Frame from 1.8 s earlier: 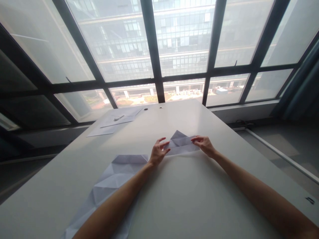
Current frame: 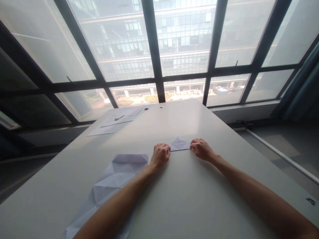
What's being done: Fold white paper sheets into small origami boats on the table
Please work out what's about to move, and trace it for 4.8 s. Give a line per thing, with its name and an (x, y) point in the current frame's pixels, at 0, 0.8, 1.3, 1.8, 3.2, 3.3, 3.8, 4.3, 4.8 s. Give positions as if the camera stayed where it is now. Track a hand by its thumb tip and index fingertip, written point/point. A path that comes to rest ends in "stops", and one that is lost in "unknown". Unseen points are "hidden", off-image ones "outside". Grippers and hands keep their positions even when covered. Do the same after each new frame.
left hand: (169, 151)/(173, 150) (180, 160)/(183, 150) (178, 158)/(183, 150) (179, 160)/(183, 153) (178, 161)/(183, 154) (178, 161)/(183, 155) (178, 160)/(183, 155) (178, 160)/(184, 155) (168, 145)/(171, 141)
right hand: (194, 148)/(191, 150) (184, 155)/(180, 151) (187, 151)/(184, 152) (187, 150)/(185, 152) (189, 146)/(193, 147) (190, 147)/(192, 146) (190, 148)/(190, 147) (189, 147)/(189, 145) (190, 145)/(188, 142)

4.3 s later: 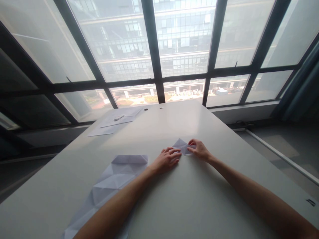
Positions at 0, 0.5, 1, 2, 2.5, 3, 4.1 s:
left hand: (178, 161)/(183, 156) (167, 146)/(170, 142) (171, 149)/(170, 150) (170, 150)/(171, 149) (170, 150)/(170, 145) (168, 147)/(170, 145) (171, 150)/(172, 148)

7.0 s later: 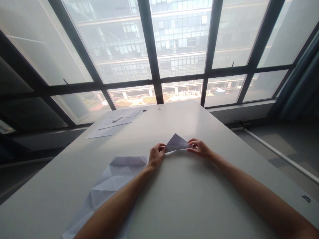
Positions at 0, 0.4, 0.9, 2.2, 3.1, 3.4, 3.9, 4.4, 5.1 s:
small folded white origami paper: (176, 143) (176, 143) (177, 144) (177, 143) (178, 145) (179, 145) (179, 147) (178, 152) (179, 156)
left hand: (167, 148)/(167, 146) (167, 148)/(167, 147) (168, 148)/(167, 147) (168, 147)/(167, 146) (170, 151)/(168, 145) (170, 150)/(170, 151) (170, 152)/(172, 152) (175, 160)/(178, 161) (178, 163)/(181, 153)
right hand: (188, 150)/(187, 148) (190, 148)/(188, 149) (192, 142)/(193, 140) (191, 144)/(189, 140) (192, 144)/(190, 134) (191, 144)/(190, 139) (192, 145)/(190, 147) (184, 150)/(186, 148) (181, 156)/(181, 144)

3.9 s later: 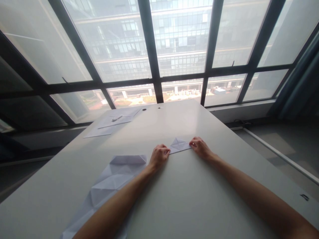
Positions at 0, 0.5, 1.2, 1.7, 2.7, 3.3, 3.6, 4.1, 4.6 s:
small folded white origami paper: (178, 146) (178, 151) (178, 155) (178, 154) (178, 155) (178, 155) (179, 154) (177, 153) (176, 153)
left hand: (170, 151)/(171, 152) (175, 159)/(178, 160) (178, 163)/(181, 152) (179, 168)/(181, 151) (179, 169)/(181, 150) (179, 169)/(181, 151) (177, 163)/(180, 150) (174, 153)/(176, 149) (172, 154)/(176, 150)
right hand: (192, 145)/(189, 146) (184, 149)/(185, 148) (181, 155)/(181, 143) (180, 158)/(182, 142) (180, 157)/(181, 143) (181, 157)/(181, 143) (181, 155)/(181, 143) (183, 153)/(182, 146) (182, 153)/(183, 147)

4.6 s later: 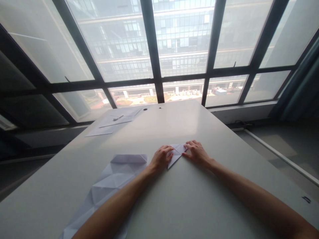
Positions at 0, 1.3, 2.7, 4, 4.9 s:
left hand: (173, 154)/(176, 150) (175, 154)/(175, 148) (165, 145)/(172, 146) (172, 154)/(178, 149) (178, 160)/(177, 146)
right hand: (183, 153)/(183, 147) (187, 151)/(183, 146) (185, 147)/(181, 141) (180, 168)/(171, 162) (180, 163)/(175, 149)

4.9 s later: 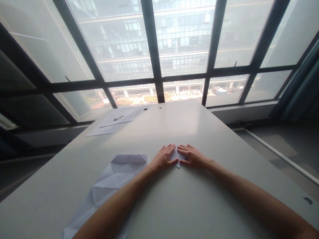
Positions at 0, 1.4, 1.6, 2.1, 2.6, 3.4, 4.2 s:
right hand: (181, 163)/(175, 149) (182, 163)/(176, 153) (182, 162)/(176, 156) (182, 159)/(176, 153) (182, 158)/(178, 149) (182, 158)/(178, 149) unknown

